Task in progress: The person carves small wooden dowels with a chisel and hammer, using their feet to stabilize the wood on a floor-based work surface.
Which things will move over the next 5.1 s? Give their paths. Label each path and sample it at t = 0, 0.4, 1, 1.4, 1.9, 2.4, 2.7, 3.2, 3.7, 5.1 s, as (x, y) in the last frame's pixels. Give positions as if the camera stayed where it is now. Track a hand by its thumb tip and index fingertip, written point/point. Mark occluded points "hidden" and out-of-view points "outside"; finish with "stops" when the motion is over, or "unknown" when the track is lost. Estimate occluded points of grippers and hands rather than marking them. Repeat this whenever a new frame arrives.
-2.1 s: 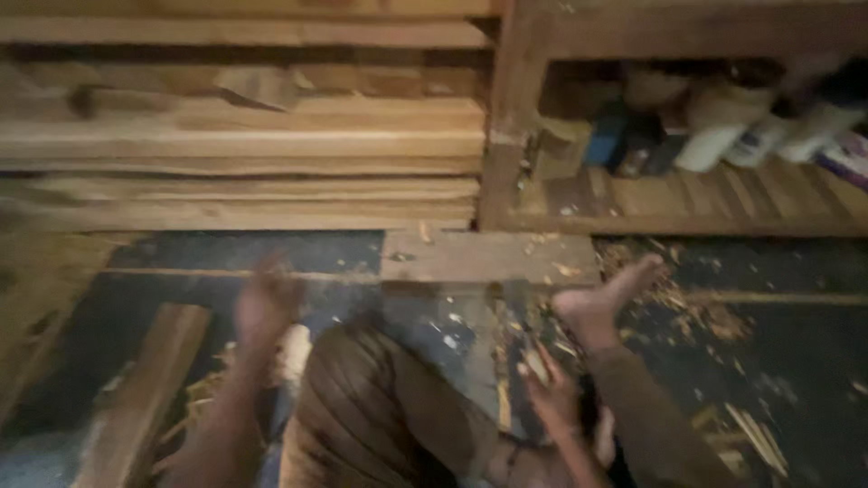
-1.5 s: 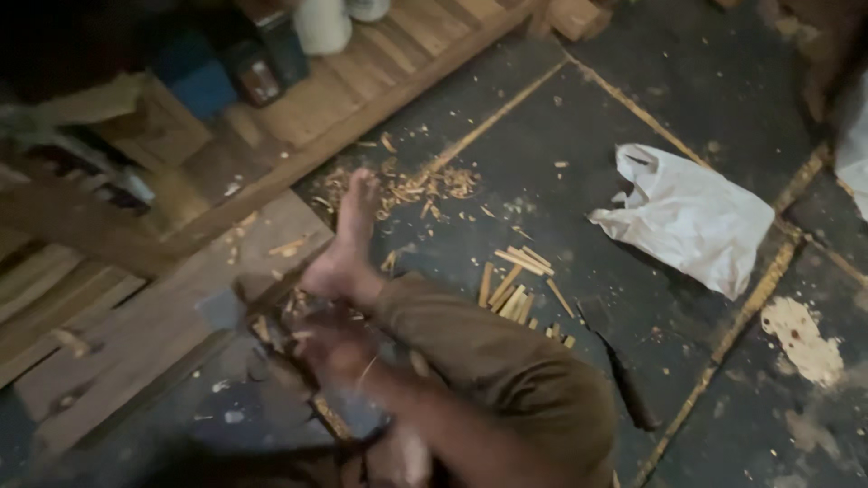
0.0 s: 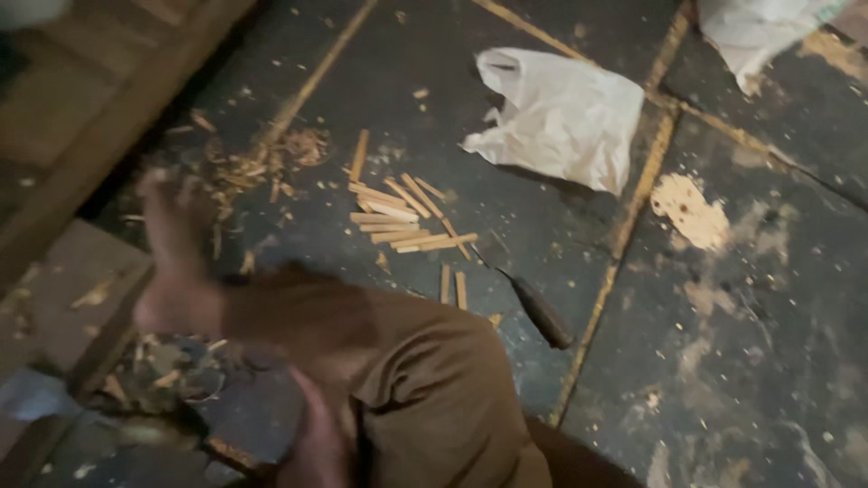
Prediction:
thin wooden dowel: hidden hidden hidden hidden (392, 238) (265, 461) (255, 471) outside (249, 486) outside
small bunch of wooden dowels: (452, 286) (436, 268) (410, 238) (424, 223) stops
left hand: (307, 397)/(292, 368) (275, 409)/(292, 375) (282, 402)/(304, 372) (310, 385)/(324, 357) outside (270, 449)/(272, 424) (259, 451)/(268, 424) outside/(295, 474) (253, 461)/(234, 411) (31, 368)/(18, 383)
right hand: (127, 225)/(168, 165) (110, 226)/(178, 200) (403, 246)/(404, 202) (430, 181)/(424, 171) (408, 268)/(404, 254) (320, 461)/(306, 441) (324, 455)/(305, 450) (318, 469)/(302, 466) (335, 464)/(314, 465) (170, 445)/(153, 401)

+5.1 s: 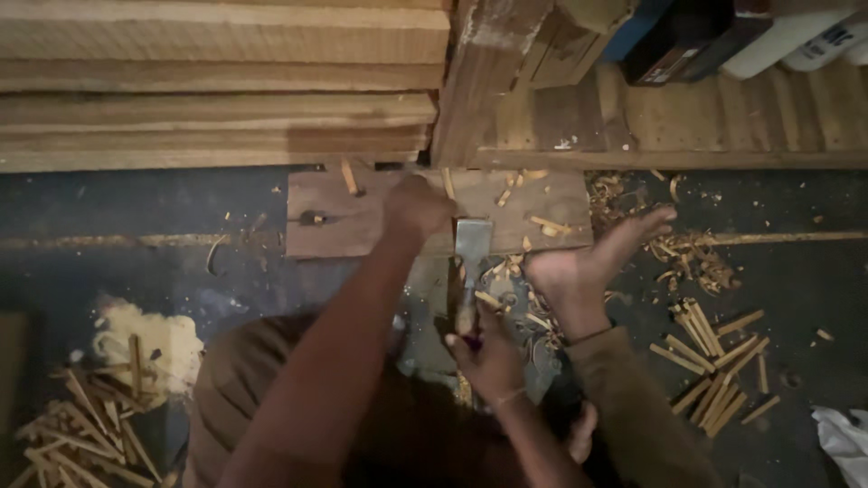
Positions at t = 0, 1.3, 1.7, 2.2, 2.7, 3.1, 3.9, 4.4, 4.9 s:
wide chisel with wooden handle: (469, 282) (480, 309) (479, 323) (468, 302) (463, 253) (467, 231) (510, 296) (491, 292) (480, 296)
thin wooden dowel: (449, 190) (458, 206) (452, 197) (452, 197) (452, 197) (454, 193) (459, 187) (462, 187) (458, 193)
left hand: (456, 212)/(431, 207) (453, 213)/(429, 197) (463, 261)/(467, 246) (474, 313)/(481, 290) (461, 257)/(473, 236) (466, 233)/(478, 211) (455, 197)/(440, 182) (455, 199)/(435, 194) (458, 202)/(441, 199)
right hand: (460, 336)/(481, 302) (480, 357)/(493, 321) (477, 356)/(488, 321) (472, 357)/(482, 316) (461, 294)/(471, 258) (467, 262)/(480, 230) (501, 342)/(518, 310) (490, 343)/(506, 310) (481, 342)/(496, 307)

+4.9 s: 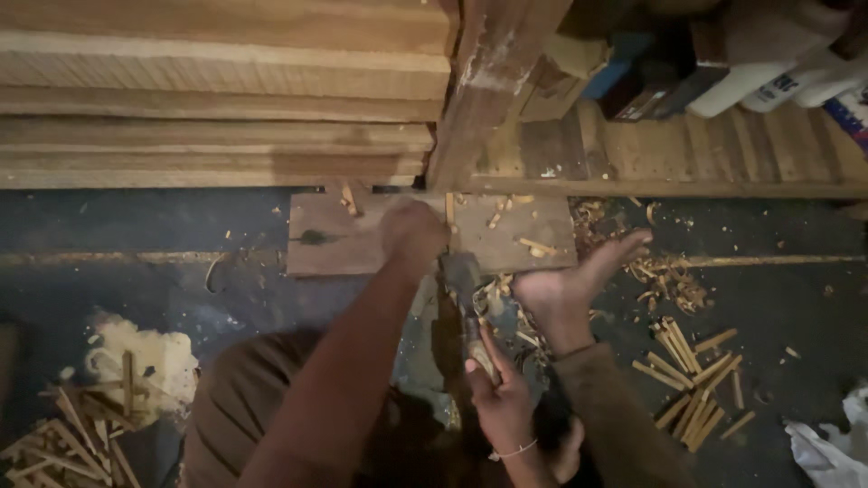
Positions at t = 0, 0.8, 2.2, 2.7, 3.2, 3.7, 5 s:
wide chisel with wooden handle: (469, 314) (459, 300) hidden hidden hidden (482, 312) (445, 318)
thin wooden dowel: (449, 217) (446, 219) hidden hidden hidden (418, 222) (388, 218)
left hand: (449, 225)/(432, 222) (468, 305)/(466, 275) (322, 247)/(315, 243) (293, 276)/(282, 265) (340, 299)/(336, 280) (427, 237)/(412, 231) (444, 350)/(446, 306)
right hand: (470, 359)/(484, 325) (457, 345)/(471, 308) unknown

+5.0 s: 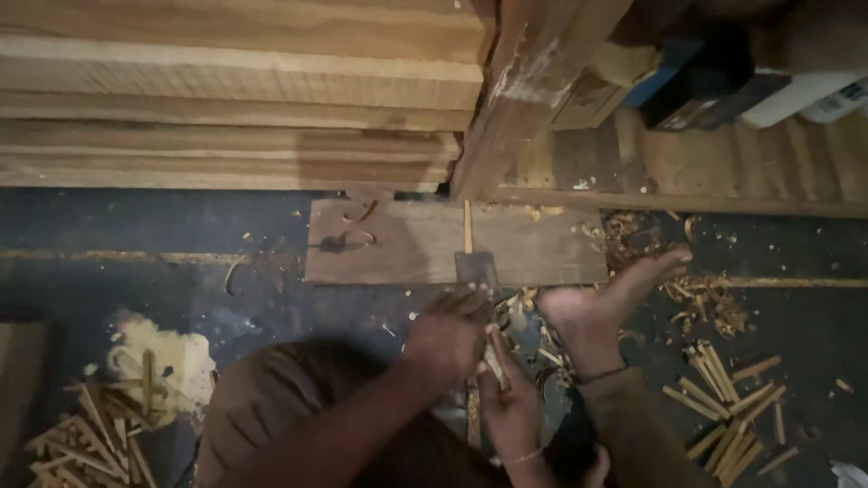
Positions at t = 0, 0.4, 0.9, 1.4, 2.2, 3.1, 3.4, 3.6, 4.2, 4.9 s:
wide chisel with wooden handle: (483, 317) (481, 281) (483, 327) (484, 256) (482, 290) (488, 317) (482, 287) (488, 284) (568, 342) (537, 373)
thin wooden dowel: (468, 228) (468, 228) (468, 228) (468, 228) (468, 228) (468, 228) (511, 258) (535, 275) (594, 317) (492, 333)
left hand: (481, 350)/(485, 305) (475, 288)/(480, 266) (487, 343)/(486, 306) (487, 258)/(491, 231) (482, 294)/(486, 260) (492, 328)/(491, 298) (487, 277)/(488, 253) (484, 263)/(485, 237) (532, 269)/(534, 236) (465, 286)/(479, 278)
right hand: (481, 363)/(494, 328) (476, 318)/(492, 284) (482, 372)/(497, 340) (479, 291)/(495, 258) (482, 328)/(494, 296) (488, 367)/(500, 332) (479, 317)/(494, 283) (489, 325)/(510, 289) (560, 390)/(576, 366) (540, 420)/(542, 392)

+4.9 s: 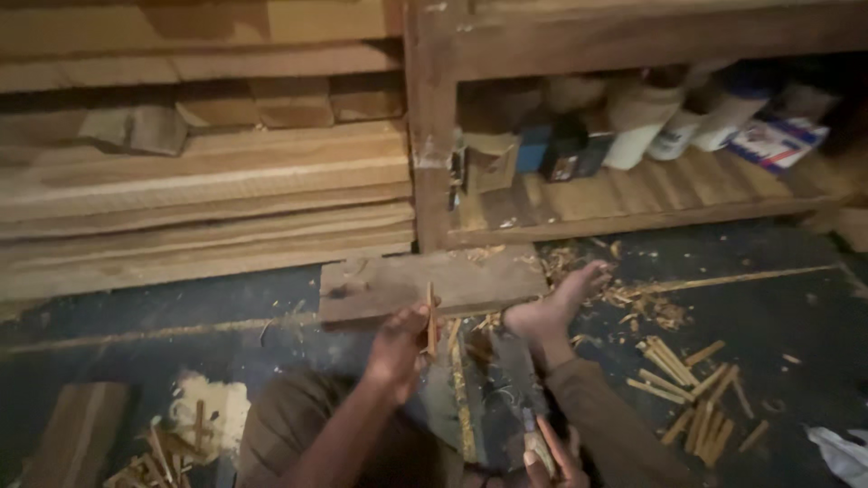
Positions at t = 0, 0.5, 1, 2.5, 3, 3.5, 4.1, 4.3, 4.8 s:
wide chisel with wooden handle: (525, 404) (490, 344) (475, 346) (455, 342) (451, 307) (510, 353) (597, 358) stops
thin wooden dowel: (431, 319) (430, 269) (433, 279) (435, 269) (440, 264) (446, 260) (477, 321) (480, 340) (467, 351)
left hand: (425, 310)/(438, 307) (430, 279)/(425, 275) (428, 276)/(419, 273) (460, 345)/(454, 319) (454, 307)/(452, 288) (444, 270)/(439, 258) (472, 319)/(458, 277) (473, 320)/(474, 282) (453, 314)/(467, 300)
right hand: (534, 446)/(535, 424) (493, 382)/(505, 357) (475, 383)/(487, 358) (458, 376)/(467, 351) (456, 340)/(462, 313) (505, 386)/(521, 363) (598, 359)/(616, 349) stops

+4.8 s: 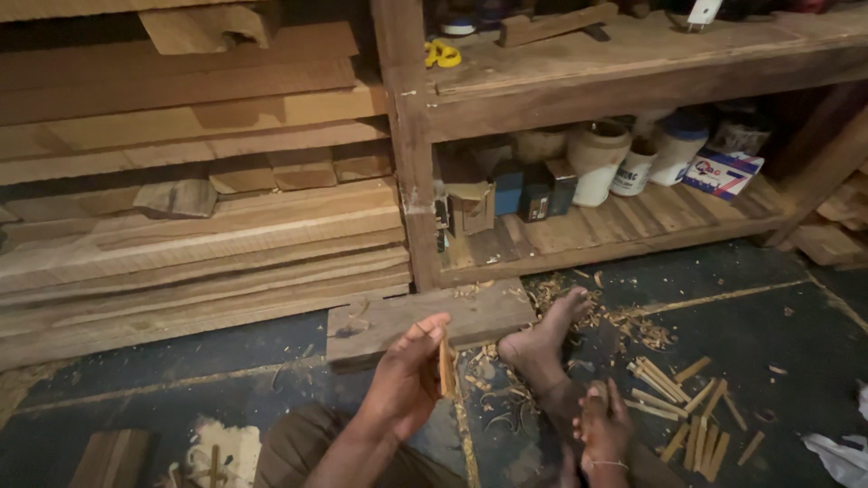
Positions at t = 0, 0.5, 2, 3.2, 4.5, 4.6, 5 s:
wide chisel with wooden handle: (593, 393) (592, 391) (454, 392) (446, 373) (447, 351) (448, 354) (458, 388)
thin wooden dowel: (445, 362) (453, 313) (432, 315) (424, 305) stops
left hand: (433, 334)/(446, 322) (418, 335)/(414, 336) (438, 334)/(423, 330) (452, 380)/(449, 359) (449, 351)/(448, 329) (450, 359)/(450, 336) (460, 391)/(456, 367)
right hand: (590, 391)/(609, 381) (589, 394)/(606, 383) (455, 426)/(466, 404) (444, 397)/(455, 372) (448, 374)/(454, 351) (449, 382)/(456, 358) (463, 420)/(471, 397)

